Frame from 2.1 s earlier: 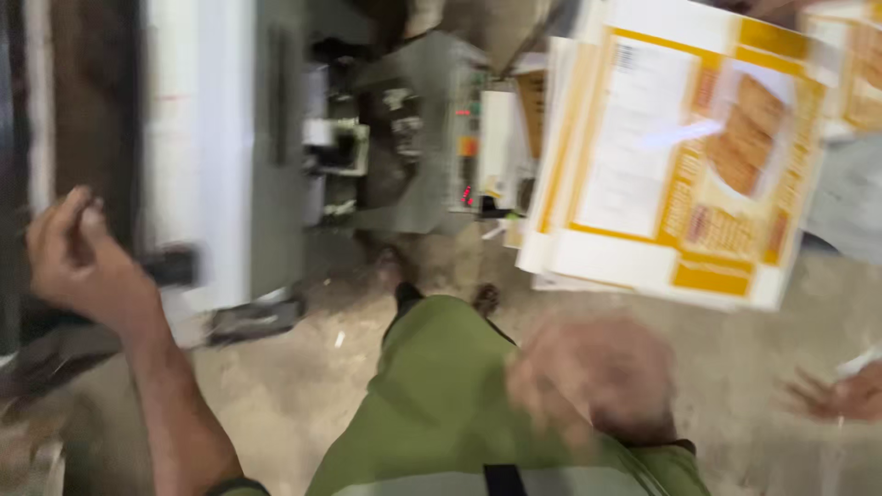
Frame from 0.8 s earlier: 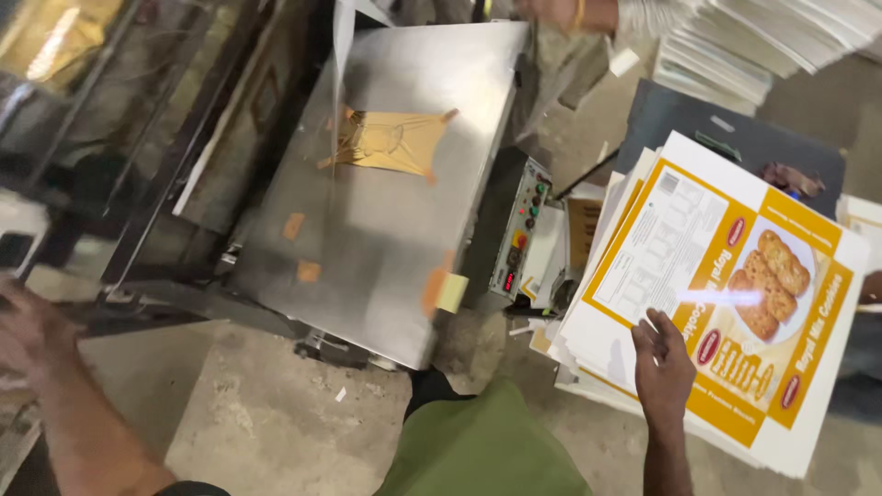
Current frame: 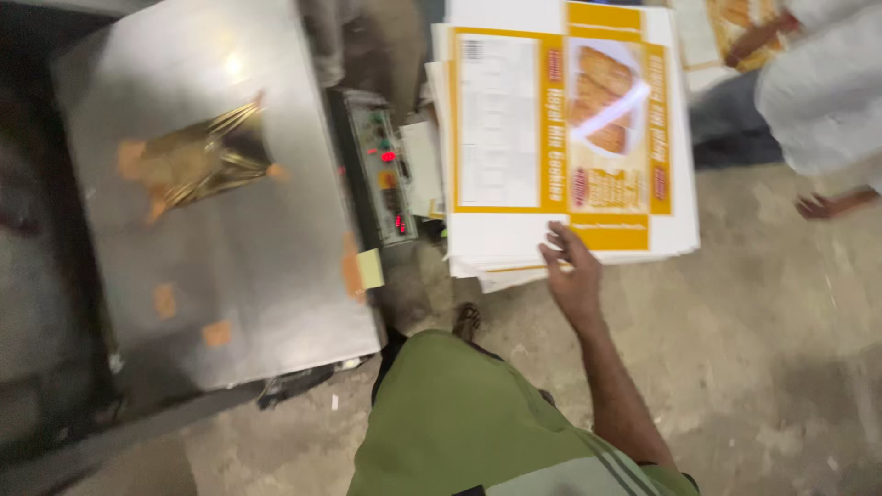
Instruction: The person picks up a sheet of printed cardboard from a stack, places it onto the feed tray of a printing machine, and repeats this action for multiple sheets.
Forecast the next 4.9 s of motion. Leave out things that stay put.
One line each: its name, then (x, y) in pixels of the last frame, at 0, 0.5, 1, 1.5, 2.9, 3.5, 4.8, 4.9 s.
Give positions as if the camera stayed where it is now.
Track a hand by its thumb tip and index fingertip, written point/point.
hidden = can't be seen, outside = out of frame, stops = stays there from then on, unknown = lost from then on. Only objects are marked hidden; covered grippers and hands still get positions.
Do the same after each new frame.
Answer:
printed cookie box sheet: hidden hidden hidden hidden hidden (535, 126) (547, 117) (509, 120)
left hand: (157, 434)/(132, 444) (404, 313)/(399, 298) (454, 242)/(455, 234) (496, 256)/(469, 241) (469, 259)/(447, 225) (457, 259)/(447, 230) (457, 215)/(442, 184) (392, 209)/(370, 177)
right hand: (548, 248)/(557, 227) (527, 325)/(536, 297) (554, 320)/(566, 299) (562, 297)/(565, 282) (511, 292)/(510, 282) (559, 243)/(584, 220) (644, 218)/(690, 204) (633, 224)/(641, 209)

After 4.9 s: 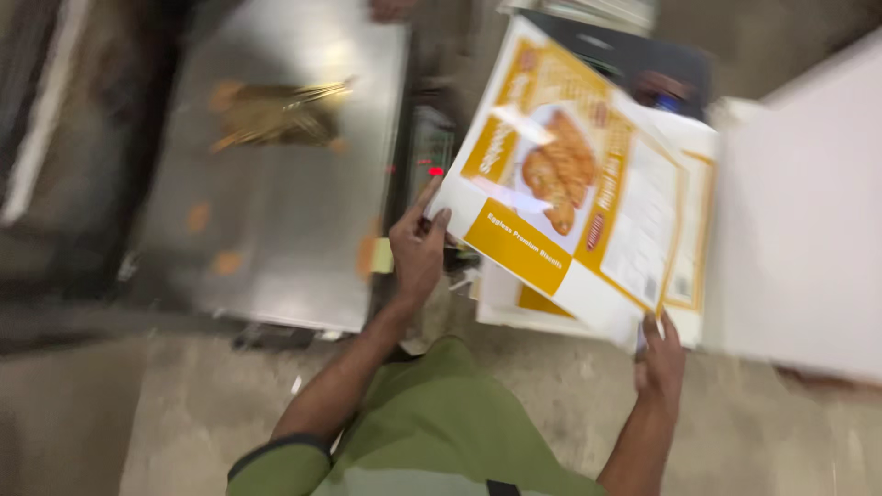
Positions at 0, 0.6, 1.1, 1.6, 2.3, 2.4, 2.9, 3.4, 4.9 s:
printed cookie box sheet: (565, 186) (324, 173) (323, 175) (312, 167) (304, 142) (304, 142) hidden hidden hidden
printed cookie box sheet: (682, 234) (682, 234) (682, 234) (682, 234) (682, 234) (682, 234) (682, 234) (564, 198) (315, 165)
left hand: (445, 218)/(437, 186) (241, 260)/(235, 247) (240, 266)/(234, 253) (224, 269)/(215, 250) (203, 288)/(197, 250) (197, 287)/(192, 250) (246, 240)/(239, 226) (470, 267)/(457, 245) (192, 220)/(187, 215)
right hand: (645, 316)/(655, 307) (402, 253)/(421, 235) (403, 280)/(415, 267) (442, 224)/(462, 209) (420, 174)/(441, 155) (406, 171)/(421, 150) (558, 267)/(562, 259) (547, 289)/(572, 285) (348, 212)/(352, 195)

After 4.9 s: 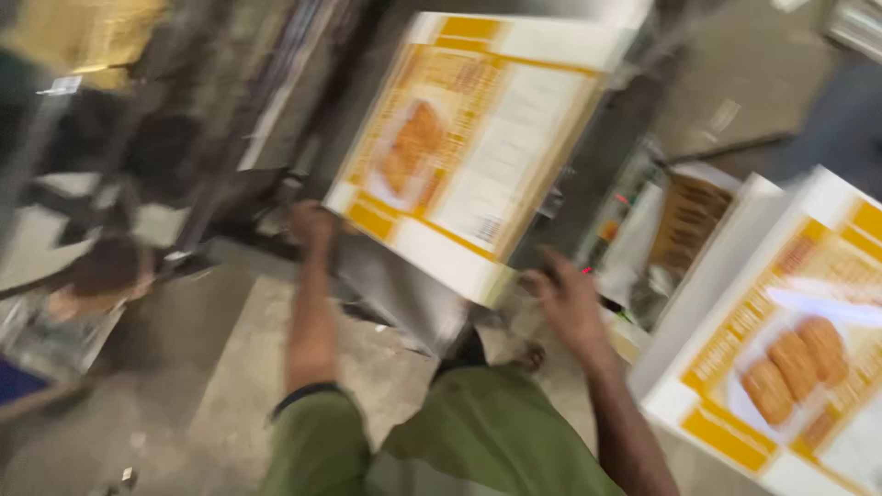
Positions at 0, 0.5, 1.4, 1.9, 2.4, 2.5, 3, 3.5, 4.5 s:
printed cookie box sheet: (462, 152) (431, 125) (336, 41) hidden hidden hidden hidden hidden hidden
printed cookie box sheet: (806, 365) (806, 365) (692, 177) (467, 115) hidden hidden hidden (370, 127) hidden
printed cookie box sheet: hidden hidden (826, 260) (826, 260) (826, 260) (826, 260) (804, 252) (708, 129) (400, 73)
left hand: (323, 202)/(317, 193) (591, 278)/(584, 256) (471, 190)/(470, 165) (350, 194)/(346, 179) (328, 171)/(336, 156) (459, 186)/(466, 173) (691, 332)/(695, 298) (508, 189)/(499, 157) (332, 165)/(335, 149)
right hand: (533, 278)/(538, 251) (748, 378)/(788, 373) (731, 306)/(744, 290) (552, 205)/(565, 193) (697, 290)/(726, 265) (774, 322)/(820, 320) (779, 364)/(805, 370) (745, 296)/(749, 278) (648, 285)/(672, 261)

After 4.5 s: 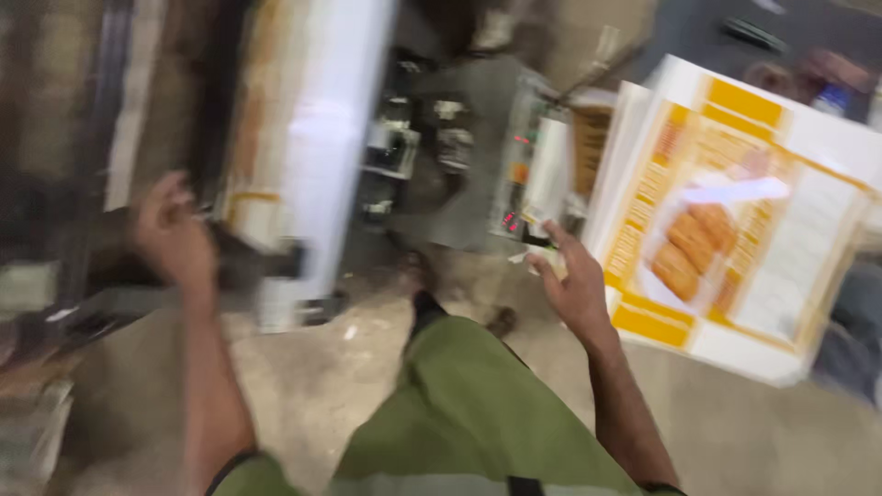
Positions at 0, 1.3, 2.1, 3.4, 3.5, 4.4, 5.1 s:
printed cookie box sheet: (730, 227) (466, 91) (247, 104) (247, 104) (247, 104) hidden hidden
printed cookie box sheet: hidden (705, 193) (705, 193) (587, 103) (497, 86) hidden hidden
left hand: (193, 205)/(191, 188) (329, 199)/(313, 175) (168, 212)/(166, 201) (417, 172)/(408, 143) (359, 179)/(350, 157) (380, 176)/(378, 156) (545, 224)/(547, 224)
right hand: (544, 263)/(562, 235) (567, 224)/(582, 205) (490, 318)/(479, 290) (660, 252)/(661, 243) (589, 219)/(603, 201) (722, 227)/(736, 222) (719, 280)/(764, 284)

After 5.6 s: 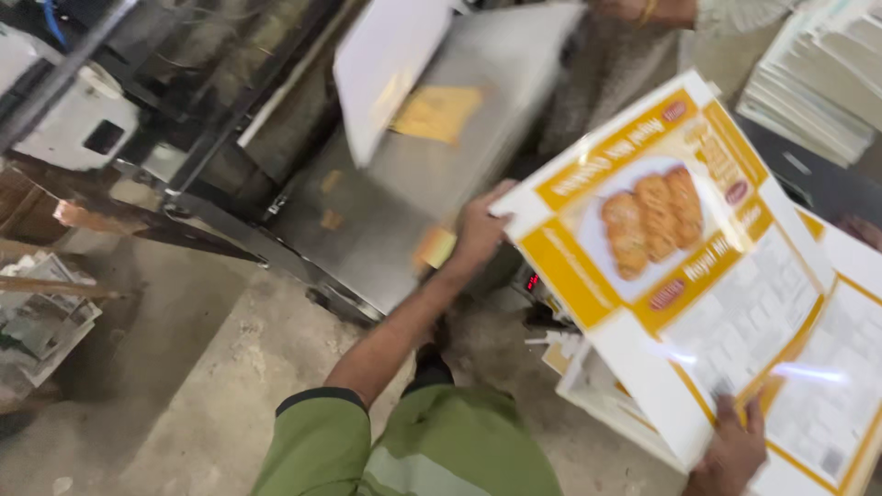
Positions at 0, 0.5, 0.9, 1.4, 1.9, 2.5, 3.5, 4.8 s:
printed cookie box sheet: (675, 262) (497, 175) (416, 112) hidden hidden hidden hidden hidden
printed cookie box sheet: (799, 379) (799, 379) (799, 379) (799, 379) (759, 328) (501, 166) hidden hidden
printed cookie box sheet: hidden hidden hidden hidden (759, 339) (759, 339) (759, 339) (496, 158)
left hand: (513, 222)/(514, 197) (374, 211)/(374, 200) (328, 140)/(334, 128) (638, 351)/(626, 314) (653, 298)/(655, 264) (380, 196)/(381, 184) (616, 305)/(606, 273) (375, 190)/(373, 179)
right hand: (716, 393)/(731, 388) (542, 256)/(556, 249) (543, 250)/(557, 225) (749, 469)/(779, 484) (772, 460)/(795, 477) (543, 237)/(562, 230) (772, 432)/(818, 445) (542, 230)/(553, 221)

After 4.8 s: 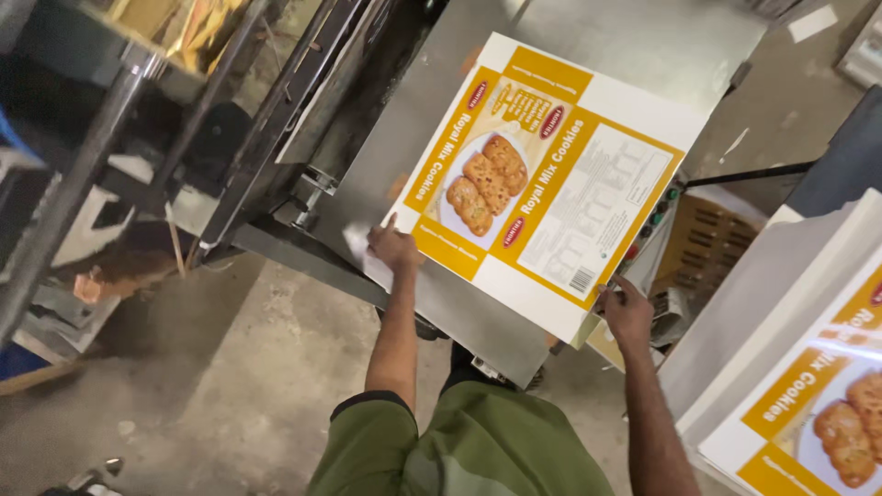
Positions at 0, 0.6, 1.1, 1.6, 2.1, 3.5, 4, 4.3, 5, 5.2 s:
printed cookie box sheet: (540, 186) hidden hidden (422, 132) hidden hidden hidden hidden hidden hidden
printed cookie box sheet: (827, 400) (827, 400) outside (732, 232) (544, 193) hidden hidden hidden hidden hidden
printed cookie box sheet: hidden hidden hidden (837, 392) (837, 392) (827, 338) (566, 177) (528, 163) hidden hidden
left hand: (401, 229)/(398, 215) (483, 267)/(500, 253) (720, 407)/(726, 372) (528, 251)/(531, 219) (405, 229)/(404, 214) (710, 332)/(714, 297) (418, 218)/(421, 201) (386, 205)/(386, 192) (620, 265)/(622, 248) (689, 344)/(686, 312)
right hand: (604, 289)/(616, 276) (827, 451)/(864, 454) outside (757, 410)/(769, 393) (591, 300)/(602, 290) outside (613, 279)/(641, 266) (574, 265)/(585, 257) (809, 438)/(872, 456) (766, 410)/(812, 421)

